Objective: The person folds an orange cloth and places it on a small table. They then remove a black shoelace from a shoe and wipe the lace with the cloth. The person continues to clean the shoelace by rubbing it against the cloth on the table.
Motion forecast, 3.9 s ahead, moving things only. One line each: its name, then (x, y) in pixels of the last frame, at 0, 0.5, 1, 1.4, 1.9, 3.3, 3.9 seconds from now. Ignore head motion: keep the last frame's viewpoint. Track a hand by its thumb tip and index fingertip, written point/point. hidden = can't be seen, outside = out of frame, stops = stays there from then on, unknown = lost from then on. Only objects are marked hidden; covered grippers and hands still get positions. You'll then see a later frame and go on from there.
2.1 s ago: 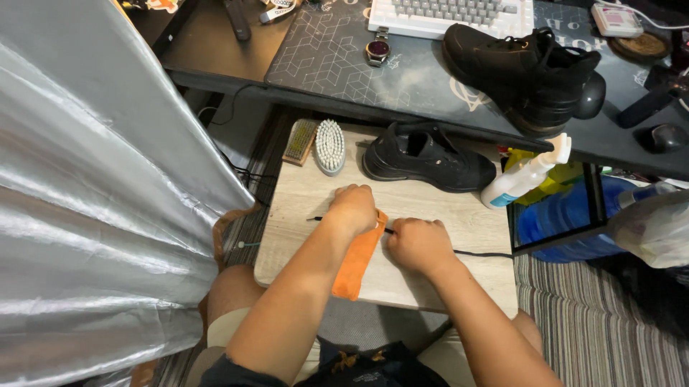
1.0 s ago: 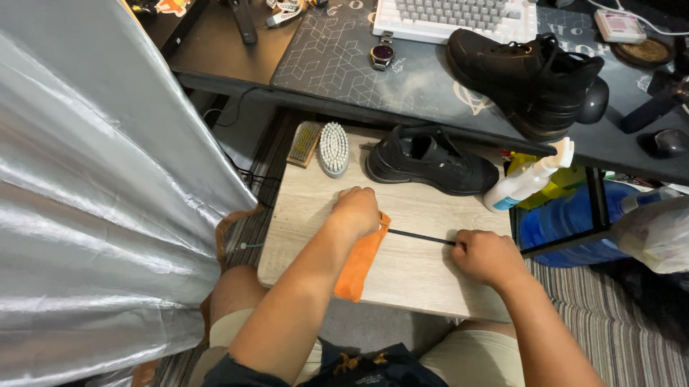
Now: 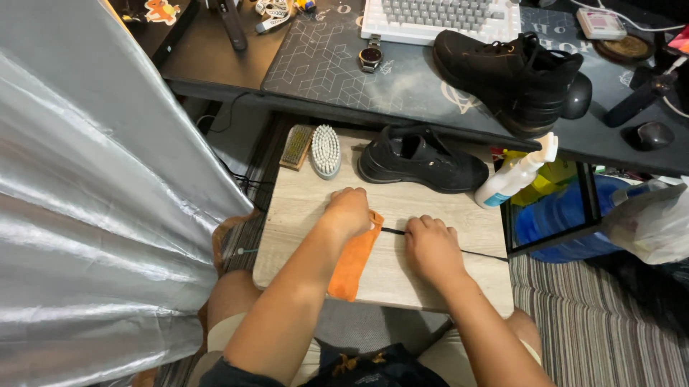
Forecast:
orange cloth: (355, 257) (354, 255) (360, 261) (349, 245) (349, 245) (318, 227) (333, 235)
black shoelace: (401, 232) (429, 236) (444, 236) (428, 245) (425, 255) (470, 256) (463, 258)
left hand: (367, 223)/(361, 201) (370, 226)/(361, 203) (374, 220)/(373, 201) (416, 251)/(421, 234) (378, 236)/(374, 237) (332, 216)/(316, 206) (331, 231)/(330, 221)
right hand: (409, 236)/(412, 232) (439, 240)/(440, 238) (458, 243)/(458, 239) (441, 250)/(436, 249) (431, 252)/(432, 260) (368, 226)/(366, 225) (362, 220)/(361, 224)

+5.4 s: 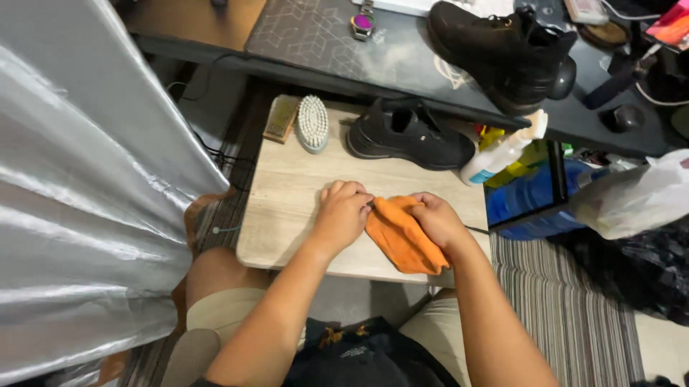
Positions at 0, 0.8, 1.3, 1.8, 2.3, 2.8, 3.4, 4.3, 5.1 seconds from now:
orange cloth: (404, 234) (424, 277) (437, 266) (427, 259) (437, 254) (437, 253) (388, 250) (334, 208) (341, 208)
black shoelace: (474, 229) (456, 226) (416, 218) (408, 212) (408, 206) (406, 208) (402, 210) (415, 216) (413, 211)
left hand: (369, 210)/(373, 201) (433, 225)/(431, 210) (390, 216)/(378, 200) (370, 213)/(370, 214) (353, 199)/(350, 202) (341, 200)/(344, 196) (329, 211)/(339, 207) (335, 203)/(336, 204) (314, 203)/(321, 203)
right hand: (410, 209)/(404, 204) (391, 244)/(401, 247) (430, 229)/(434, 227) (429, 215)/(433, 215) (441, 211)/(445, 210) (445, 213)/(448, 209) (396, 240)/(409, 220) (349, 217)/(344, 201) (358, 212)/(354, 201)

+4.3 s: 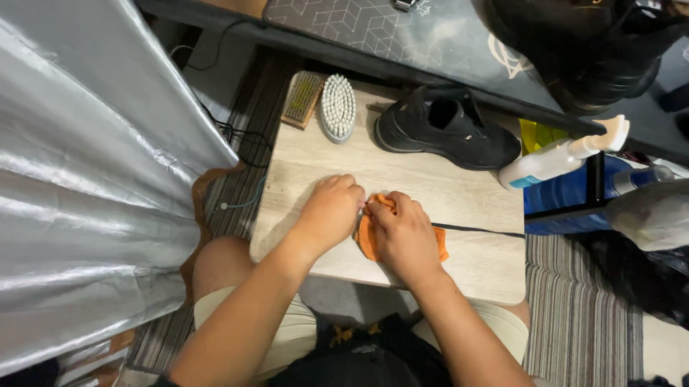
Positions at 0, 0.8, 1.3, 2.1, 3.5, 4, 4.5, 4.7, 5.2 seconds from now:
orange cloth: (372, 234) (377, 231) (355, 230) (361, 234) (352, 227) (400, 231) (359, 225) (400, 231) (403, 233)
black shoelace: (450, 227) (447, 221) (437, 218) (441, 220) (430, 208) (397, 202) (430, 212) (397, 205) (469, 221)
left hand: (359, 203)/(360, 204) (335, 202)/(342, 202) (337, 200)/(341, 199) (338, 199)/(339, 203) (311, 196)/(315, 194) (310, 196)/(314, 194) (309, 196)/(313, 194) (310, 197)/(312, 197) (377, 227)/(391, 194)
right hand: (375, 222)/(370, 203) (385, 217)/(381, 204) (363, 214)/(356, 203) (369, 219)/(367, 209) (365, 210)/(361, 197) (412, 211)/(411, 203) (367, 210)/(364, 201) (412, 213)/(411, 202) (414, 210)/(413, 202)

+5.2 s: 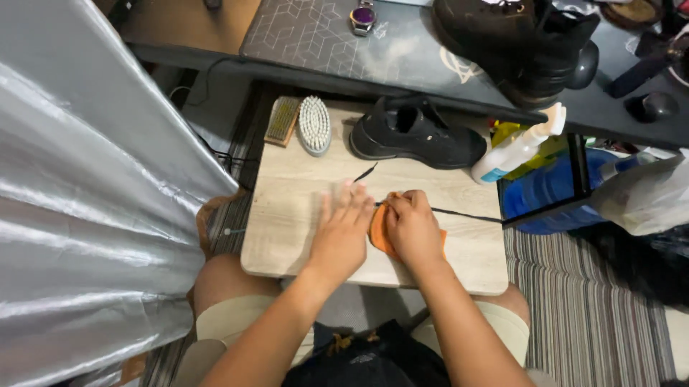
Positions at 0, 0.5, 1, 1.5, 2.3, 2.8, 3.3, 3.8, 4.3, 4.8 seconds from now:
orange cloth: (382, 229) (405, 227) (349, 229) (421, 230) (405, 230) (349, 226) (421, 235) (384, 237) (367, 239) (425, 243)
black shoelace: (439, 211) (392, 205) (403, 207) (393, 201) (385, 206) (403, 211) (390, 213) (374, 214) (420, 216) (383, 209)
left hand: (357, 225)/(366, 194) (353, 227)/(362, 202) (337, 235)/(341, 204) (338, 233)/(343, 206) (333, 234)/(339, 208) (331, 236)/(337, 210) (333, 239)/(338, 213) (333, 241)/(339, 214) (334, 239)/(339, 213) (314, 235)/(312, 209)
right hand: (390, 207)/(389, 200) (417, 209)/(418, 202) (350, 214)/(348, 204) (438, 207)/(437, 201) (415, 211)/(414, 204) (355, 216)/(356, 209) (435, 215)/(434, 209) (399, 217)/(397, 210) (381, 223)/(375, 217) (439, 223)/(439, 214)

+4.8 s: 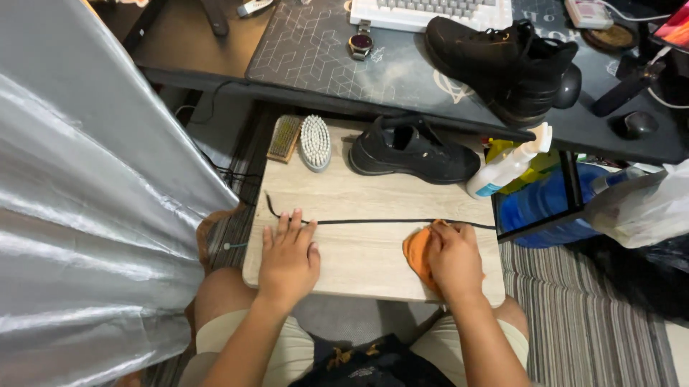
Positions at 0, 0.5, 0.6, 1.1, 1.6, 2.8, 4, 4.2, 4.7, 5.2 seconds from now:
orange cloth: (420, 253) (361, 246) (356, 242) (372, 244) (354, 244) (395, 236) (353, 248) (360, 246) (385, 244) (394, 245)
black shoelace: (379, 220) (349, 224) (406, 223) (367, 223) (399, 222) (373, 220) (401, 231) (351, 233) (365, 232) (366, 229)
left hand: (313, 245)/(311, 221) (316, 247)/(313, 222) (319, 247)/(319, 219) (346, 248)/(350, 220) (345, 250)/(348, 220) (346, 247)/(350, 220) (333, 256)/(340, 231) (331, 255)/(338, 231) stops
right hand: (433, 233)/(433, 225) (367, 229)/(366, 221) (358, 231)/(360, 220) (379, 226)/(379, 217) (361, 231)/(354, 219) (407, 217)/(406, 211) (357, 242)/(356, 233) (366, 236)/(365, 226) (397, 230)/(395, 223) (408, 229)/(403, 221)

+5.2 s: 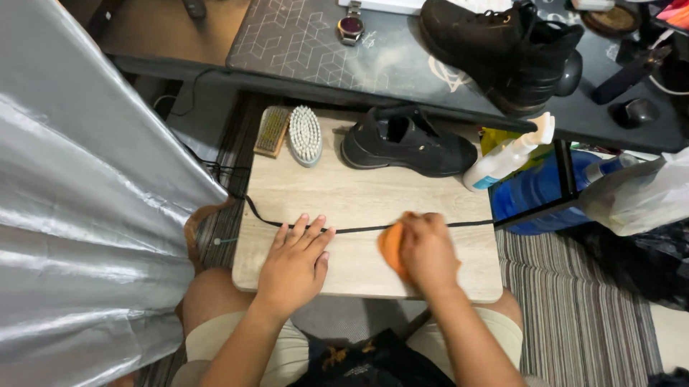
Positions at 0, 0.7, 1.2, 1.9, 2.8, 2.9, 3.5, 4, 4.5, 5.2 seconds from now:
orange cloth: (393, 245) (383, 236) (366, 238) (381, 237) (372, 230) (384, 230) (405, 239) (363, 244) (426, 239) (435, 238)
black shoelace: (364, 229) (352, 216) (419, 219) (373, 216) (367, 214) (373, 214) (372, 216) (361, 223) (374, 222) (378, 221)
left hand: (324, 256)/(330, 232) (290, 234)/(283, 210) (355, 244)/(360, 214) (355, 241)/(362, 215) (352, 241)/(361, 215) (349, 242)/(360, 217) (321, 239)/(325, 214) (351, 245)/(355, 217) stops
right hand: (407, 228)/(402, 220) (395, 218)/(395, 210) (372, 224)/(370, 212) (390, 223)/(390, 213) (378, 219)/(376, 208) (397, 219)/(390, 210) (417, 220)/(412, 212) (368, 232)/(367, 221) (445, 221)/(439, 211) (451, 218)/(449, 211)

